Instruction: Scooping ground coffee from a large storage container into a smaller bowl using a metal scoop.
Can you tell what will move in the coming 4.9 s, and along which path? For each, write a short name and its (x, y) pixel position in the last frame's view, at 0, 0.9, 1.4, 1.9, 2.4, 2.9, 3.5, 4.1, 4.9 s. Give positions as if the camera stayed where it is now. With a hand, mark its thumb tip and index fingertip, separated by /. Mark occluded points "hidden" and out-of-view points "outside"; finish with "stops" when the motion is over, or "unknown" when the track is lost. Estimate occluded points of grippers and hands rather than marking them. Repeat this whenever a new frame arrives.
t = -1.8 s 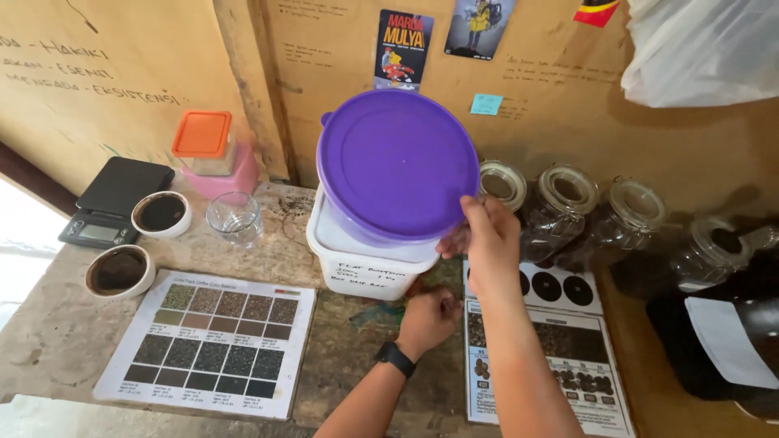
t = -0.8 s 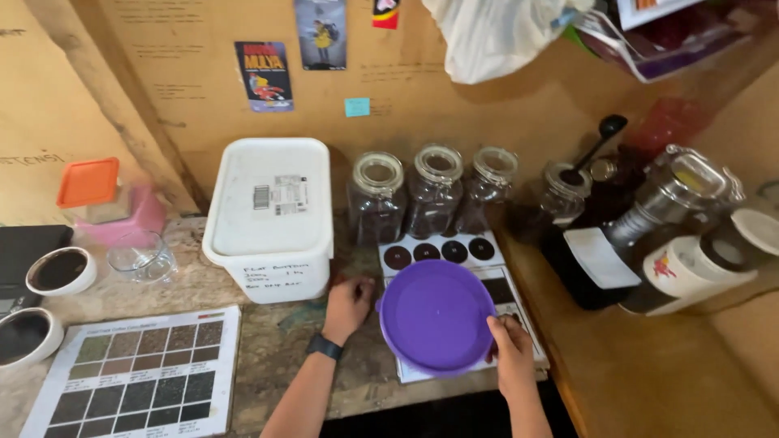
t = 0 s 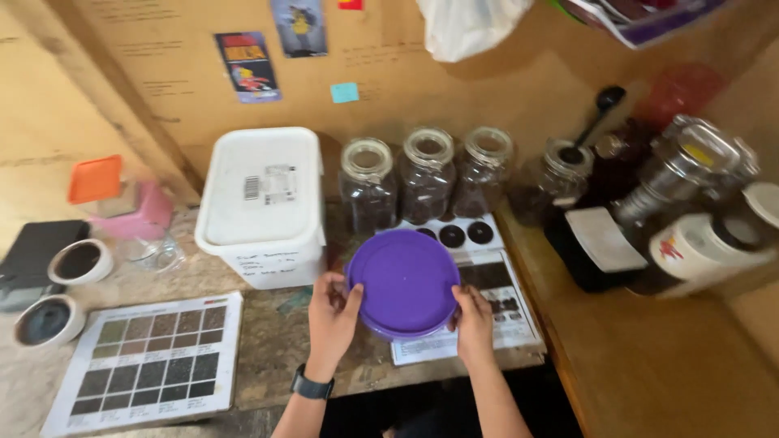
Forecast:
translucent purple bowl: (403, 292) (371, 293) (372, 316) (376, 314) (392, 317) (427, 320) (450, 318) (443, 320) (432, 313)
round purple lid: (403, 281) (368, 288) (369, 312) (373, 308) (393, 313) (430, 315) (454, 314) (437, 313) (395, 306)
left hand: (360, 286)/(348, 285) (320, 294)/(316, 278) (355, 293)/(324, 265) (366, 284)/(333, 256) (399, 292)/(375, 256) (437, 279)/(419, 258) (473, 249)/(448, 253) (453, 238)/(438, 252) (399, 213)/(406, 248)
right hand: (456, 290)/(460, 303) (407, 279)/(424, 272) (391, 262)/(386, 260) (396, 259)/(391, 259) (440, 280)/(434, 278) (481, 291)/(471, 287) (527, 294)/(509, 290) (542, 299)/(493, 277) (481, 304)/(467, 292)

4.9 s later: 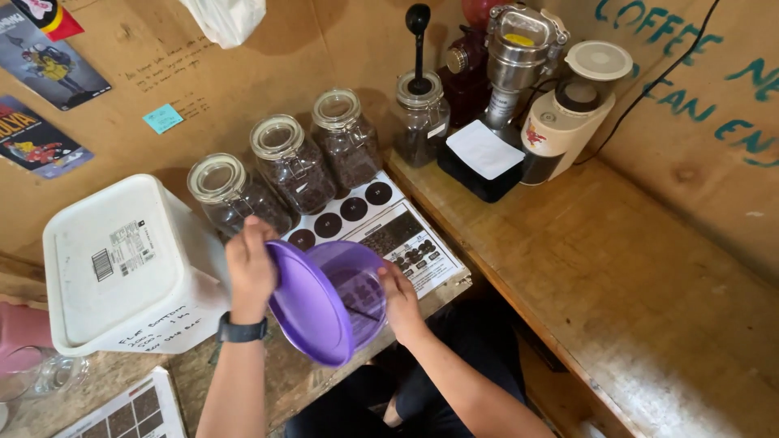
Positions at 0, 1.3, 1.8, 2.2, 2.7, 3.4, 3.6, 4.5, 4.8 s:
translucent purple bowl: (347, 292) (321, 313) stops
round purple lid: (308, 303) (402, 231) (384, 225) (375, 226) stops
flat white scraper card: (484, 150) (484, 150) (484, 150) (484, 150) (473, 143) (484, 126) (511, 136) (519, 155) (521, 167)
left hand: (251, 220)/(281, 248) (344, 361)/(326, 348) (324, 371)/(296, 354) (322, 373)/(296, 355) (298, 379)/(269, 355) (313, 373)/(278, 355) (316, 372)/(281, 355) (319, 375)/(286, 357) (325, 372)/(284, 355)
right hand: (373, 267)/(360, 261) (444, 246)/(444, 228) (415, 248)/(420, 233) (413, 259)/(411, 247) (476, 164)/(490, 149) (511, 160)/(504, 156) (537, 170)/(534, 153) (533, 171)/(545, 170) (503, 187)/(515, 173)

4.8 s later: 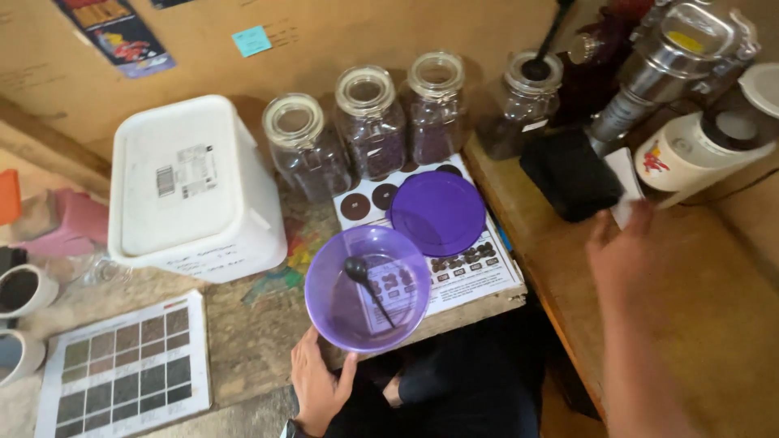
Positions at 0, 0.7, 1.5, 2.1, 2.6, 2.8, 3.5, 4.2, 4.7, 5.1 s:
translucent purple bowl: (366, 288) (356, 288) (343, 285) (339, 285) (338, 286) (327, 285) (341, 280) (349, 274) (327, 284) (327, 284)
small black plastic spoon: (368, 286) (368, 286) (342, 283) (405, 205) (436, 211) (425, 217) stops
large white coffee container: (201, 206) (201, 206) (201, 206) (201, 206) (201, 206) (201, 206) (186, 225) (194, 308) (172, 322) (184, 310)
white rectangular lid: (178, 178) (178, 178) (178, 178) (178, 178) (178, 178) (178, 178) (163, 193) (179, 288) (161, 303) (172, 298)
left hand: (354, 353)/(318, 323) (355, 365)/(301, 319) (316, 338)/(313, 339) (315, 336)/(314, 334) (314, 334)/(312, 332) (266, 317)/(255, 310) (209, 259)/(205, 253) (234, 361)/(241, 356) (184, 406)/(132, 410) (149, 391)/(115, 382)
right hand: (602, 215)/(624, 203) (412, 270)/(406, 255) (357, 297)/(361, 298) (400, 220)/(391, 220) (446, 219)/(453, 224) (424, 222)/(429, 238) (394, 268)/(401, 251) (404, 259)/(406, 246) (336, 229)/(349, 207) (238, 187)/(251, 189)

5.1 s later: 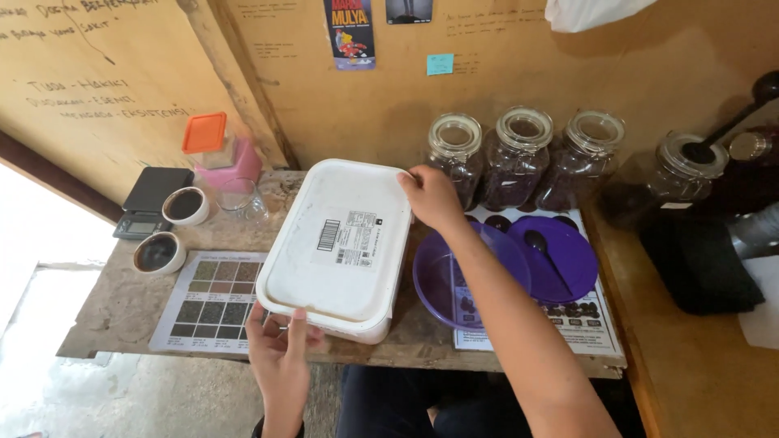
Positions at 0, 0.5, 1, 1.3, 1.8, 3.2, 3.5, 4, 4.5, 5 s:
large white coffee container: (340, 258) (337, 250) (291, 257) (304, 268) (329, 268) (344, 254) stops
white rectangular lid: (337, 245) (331, 236) (292, 234) (302, 260) (329, 258) (344, 244) (344, 242) (319, 228) (308, 209) (449, 141)
left hand: (298, 313)/(267, 297) (272, 297)/(248, 276) (205, 212)/(215, 201) (269, 169)/(284, 160) (356, 172)/(368, 170) (375, 168)/(395, 165) (423, 193)/(405, 202) (384, 124)/(343, 138) (270, 254)/(209, 188) (313, 273)/(281, 247)
right hand: (403, 175)/(405, 180) (418, 179)/(420, 184) (396, 267)/(393, 272) (343, 350)/(329, 357) (290, 336)/(277, 338) (295, 321)/(280, 329) (314, 327)/(296, 330) (348, 352)/(338, 353) (447, 264)/(385, 261) (555, 152)/(522, 148)

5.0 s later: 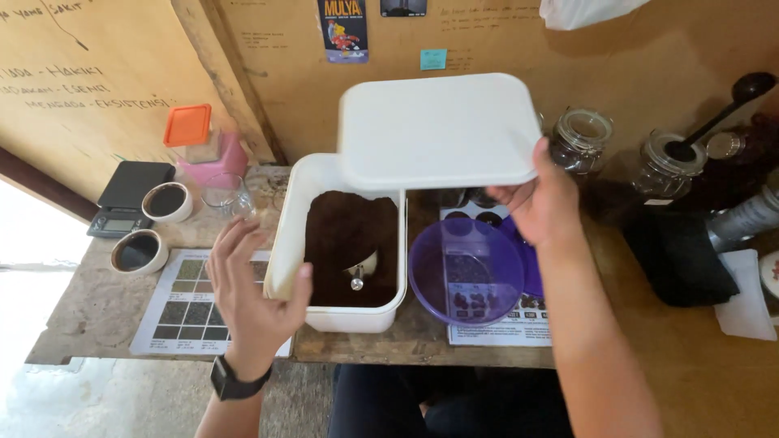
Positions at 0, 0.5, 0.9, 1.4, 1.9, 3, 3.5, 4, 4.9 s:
white rectangular lid: (439, 131) (495, 128) stops
metal scoop: (362, 268) (362, 268) (362, 268) (362, 268) (353, 284) (360, 262) (346, 244) (342, 228) (367, 245)
left hand: (304, 263)/(269, 236) (275, 280)/(270, 251) (275, 281)/(270, 257) (286, 271)/(285, 240) (288, 296)/(278, 242) (283, 292)/(275, 239) stops
right hand: (544, 142)/(511, 139) (587, 137)/(560, 138) (569, 148)/(546, 154) (564, 161)/(548, 177) (337, 294)/(339, 282) (380, 252)/(379, 265) (366, 247)/(366, 261) (365, 243)/(368, 252) (393, 269)/(403, 263)

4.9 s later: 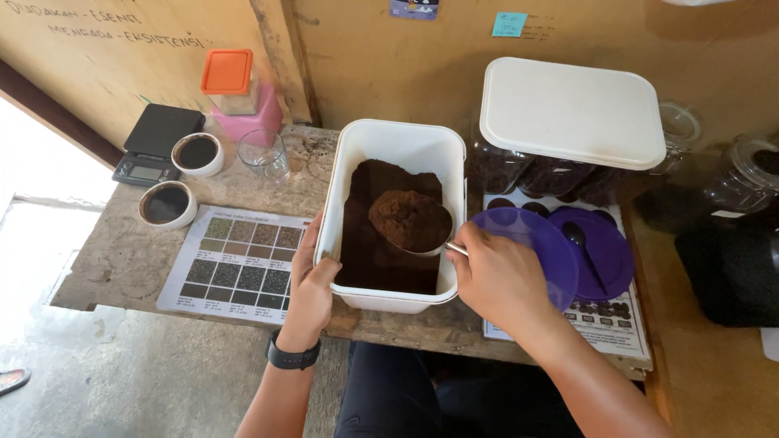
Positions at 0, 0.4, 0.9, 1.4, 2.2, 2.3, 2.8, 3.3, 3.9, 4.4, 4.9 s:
metal scoop: (415, 225) (408, 229) (418, 225) (477, 218) (534, 269) (528, 268) (550, 250) (555, 255) (430, 202) (410, 228) (392, 277)
left hand: (330, 265)/(323, 209) (330, 266)/(323, 211) (329, 271)/(326, 214) (330, 269)/(325, 211) (323, 262)/(325, 260) (318, 267)/(326, 258) (322, 263)/(329, 258) (324, 264)/(324, 238) (330, 261)/(332, 214) (326, 268)/(319, 212) (329, 269)/(322, 211)
right hand: (454, 257)/(464, 252) (453, 256)/(461, 253) (468, 261)/(477, 256) (533, 264)/(543, 261) (583, 303)/(595, 306) (577, 297)/(584, 303) (604, 274)/(593, 284) (625, 283)/(618, 293) (501, 221)/(483, 220) (426, 236)/(428, 242) (420, 264)/(399, 254)

